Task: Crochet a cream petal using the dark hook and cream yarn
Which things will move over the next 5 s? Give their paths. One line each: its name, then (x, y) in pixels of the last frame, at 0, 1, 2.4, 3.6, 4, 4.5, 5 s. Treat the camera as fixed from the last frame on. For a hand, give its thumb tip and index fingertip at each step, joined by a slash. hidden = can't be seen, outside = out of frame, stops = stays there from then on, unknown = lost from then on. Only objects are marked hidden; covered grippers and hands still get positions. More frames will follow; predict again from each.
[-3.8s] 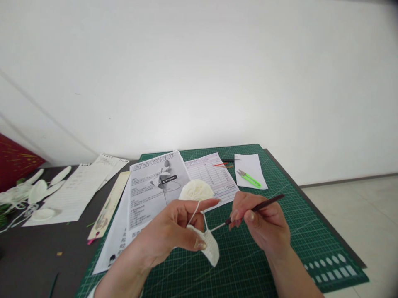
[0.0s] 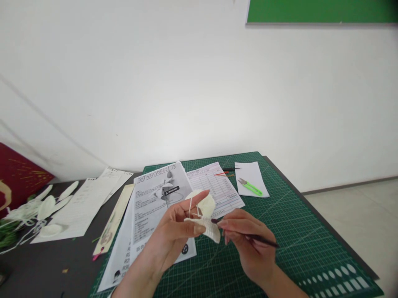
dark-handled crochet hook: (238, 231) (245, 228) (238, 225) (243, 226) (225, 214) stops
cream crocheted petal: (209, 228) (202, 264) (210, 232) (202, 266) (206, 240) (209, 235) (210, 237)
left hand: (204, 228)/(209, 195) (191, 263)/(219, 221) (204, 232)/(211, 195) (196, 270)/(218, 226) (207, 246)/(203, 244) (210, 240)/(215, 205) (212, 241)/(216, 204)
right hand: (228, 232)/(222, 229) (248, 231)/(242, 234) (228, 228)/(225, 225) (249, 224)/(243, 227) (231, 207)/(226, 207) stops

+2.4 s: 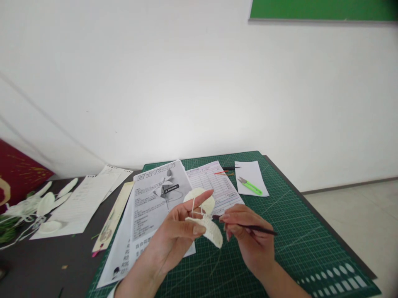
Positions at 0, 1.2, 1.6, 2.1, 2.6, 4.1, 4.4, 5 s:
dark-handled crochet hook: (238, 223) (243, 225) (225, 213) (225, 212) (224, 213) (235, 214) (241, 215) (235, 210)
cream crocheted petal: (210, 230) (201, 265) (205, 239) (208, 234) (210, 235) (214, 247) (213, 248) (212, 232)
left hand: (203, 230)/(210, 194) (196, 268)/(217, 224) (207, 245)/(203, 242) (209, 238)/(215, 204) (212, 239)/(216, 203) (215, 249)/(218, 239) (214, 249)/(219, 239) (214, 234)/(214, 228)
right hand: (228, 226)/(225, 224) (249, 223)/(243, 226) (231, 206)/(226, 206) (230, 206)/(224, 206) (230, 206)/(224, 208) (239, 204)/(235, 213) (243, 209)/(238, 217) (240, 202)/(235, 207)

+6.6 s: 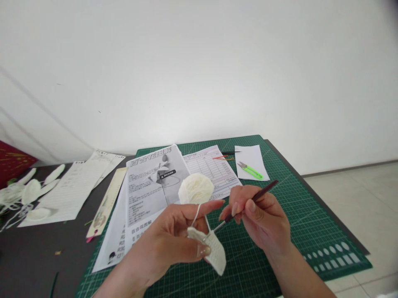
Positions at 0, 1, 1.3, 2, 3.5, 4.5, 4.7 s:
dark-handled crochet hook: (239, 211) (257, 230) (218, 241) (219, 234) (230, 194) (241, 212) (243, 208)
cream crocheted petal: (212, 249) (208, 231) (205, 212) (204, 207) (208, 204) (205, 220) (202, 223)
left hand: (214, 254)/(226, 214) (211, 230)/(211, 238) (204, 210)/(208, 194) (204, 207)/(198, 177) (208, 207)/(210, 184) (200, 220)/(206, 182) (197, 224)/(205, 185)
right hand: (248, 203)/(239, 213) (238, 238)/(226, 239) (214, 250)/(203, 237) (223, 250)/(207, 237) (232, 188)/(225, 188) (235, 215)/(232, 214) (243, 211)/(238, 209)

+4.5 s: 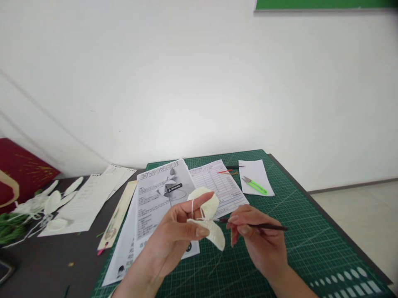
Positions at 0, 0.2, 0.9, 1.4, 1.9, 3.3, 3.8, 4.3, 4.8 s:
dark-handled crochet hook: (245, 224) (247, 221) (254, 231) (234, 210) (237, 217) (251, 227) (246, 223) (233, 210) (232, 236)
cream crocheted petal: (211, 232) (209, 234) (208, 259) (211, 230) (211, 216) (208, 264) (211, 266) (214, 227) (211, 219)
left hand: (207, 231)/(212, 196) (205, 235)/(211, 198) (200, 255)/(221, 216) (213, 231)/(220, 206) (214, 217)/(214, 211) (197, 265)/(221, 216) (207, 269)/(223, 222) (218, 231)/(216, 196) (217, 222)/(213, 201)
right hand: (239, 228)/(237, 226) (247, 224)/(242, 222) (255, 235)/(250, 240) (238, 202)/(233, 204) (232, 219)/(227, 212) (256, 230)/(251, 232) (252, 217)/(246, 220) (235, 206)/(230, 205) (228, 237)/(220, 226)

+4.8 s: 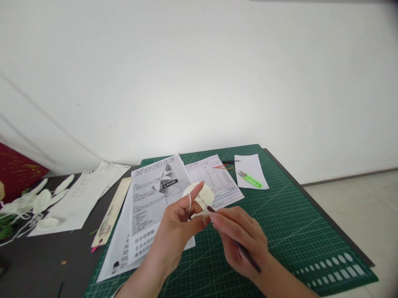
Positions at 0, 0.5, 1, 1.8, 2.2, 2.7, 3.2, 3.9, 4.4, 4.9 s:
dark-handled crochet hook: (226, 228) (231, 208) (239, 209) (242, 209) (242, 211) (251, 228) (220, 242) (227, 236) (216, 234) (217, 236)
cream crocheted petal: (205, 213) (213, 234) (213, 246) (213, 249) (214, 248) (210, 234) (207, 214) (207, 212) (205, 205) (204, 212)
left hand: (212, 216)/(208, 195) (213, 238)/(216, 199) (214, 250)/(214, 233) (213, 252)/(221, 213) (213, 251)/(221, 213) (209, 234)/(201, 239) (202, 215)/(204, 196) (203, 214)/(197, 185) (198, 211)/(195, 184) (195, 223)/(192, 195)
right hand: (222, 230)/(213, 219) (235, 204)/(227, 208) (245, 201)/(237, 213) (248, 202)/(241, 212) (247, 207)/(239, 215) (236, 234)/(227, 235) (219, 250)/(205, 236) (230, 247)/(213, 237) (222, 249)/(206, 238) (218, 248)/(209, 248)

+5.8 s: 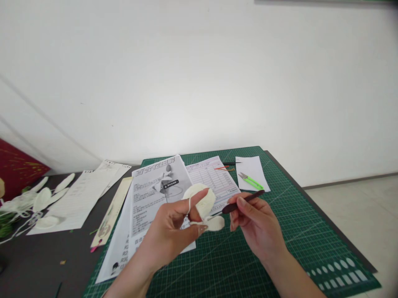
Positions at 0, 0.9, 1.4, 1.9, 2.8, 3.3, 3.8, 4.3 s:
dark-handled crochet hook: (235, 206) (230, 206) (226, 241) (222, 238) (238, 220) (246, 225) (228, 207) (233, 213)
cream crocheted petal: (211, 223) (207, 210) (209, 212) (209, 209) (205, 234) (202, 254) (207, 223) (207, 212)
left hand: (208, 226)/(200, 232) (211, 209)/(204, 187) (211, 214)/(201, 181) (210, 210)/(197, 180) (203, 232)/(206, 191) (196, 250)/(213, 202) (209, 225)/(215, 198) (211, 212)/(209, 201)
right hand: (239, 199)/(233, 203) (229, 205)/(225, 200) (222, 248)/(211, 233) (222, 241)/(208, 225) (244, 223)/(240, 220) (248, 229)/(244, 231) (231, 200)/(227, 201) (228, 217)/(225, 209)

